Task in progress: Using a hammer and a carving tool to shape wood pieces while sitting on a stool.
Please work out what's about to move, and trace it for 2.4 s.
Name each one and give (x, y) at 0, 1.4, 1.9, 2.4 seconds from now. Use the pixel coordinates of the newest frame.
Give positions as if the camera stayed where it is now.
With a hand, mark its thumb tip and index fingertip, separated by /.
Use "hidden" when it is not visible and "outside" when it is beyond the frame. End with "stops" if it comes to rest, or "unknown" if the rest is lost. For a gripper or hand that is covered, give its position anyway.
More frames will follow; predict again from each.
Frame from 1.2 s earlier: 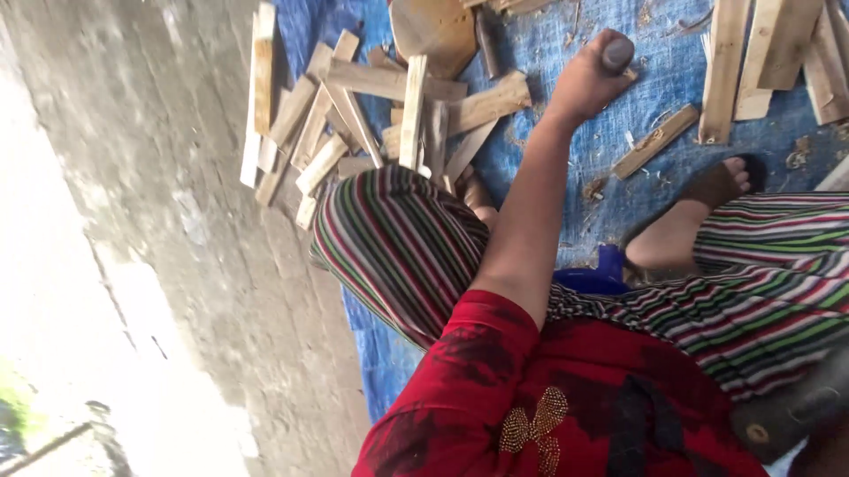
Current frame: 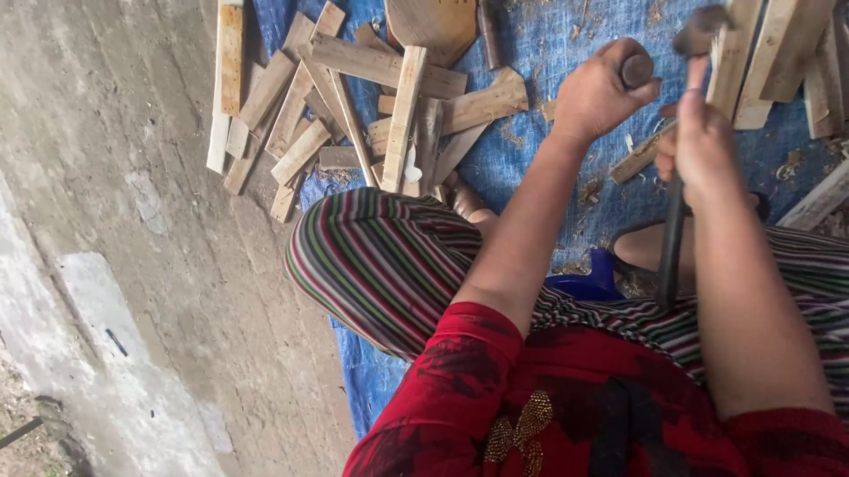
metal carving chisel: (635, 72) (582, 70) (607, 76) (632, 93)
claw hammer with black grip: (682, 159) (639, 174) stops
left hand: (651, 84)/(643, 62) (599, 84)/(604, 66) (630, 89)/(627, 74) (644, 110)/(646, 84)
right hand: (693, 84)/(658, 116) (632, 118)/(616, 144) (630, 116)/(612, 144) (637, 104)/(616, 150)

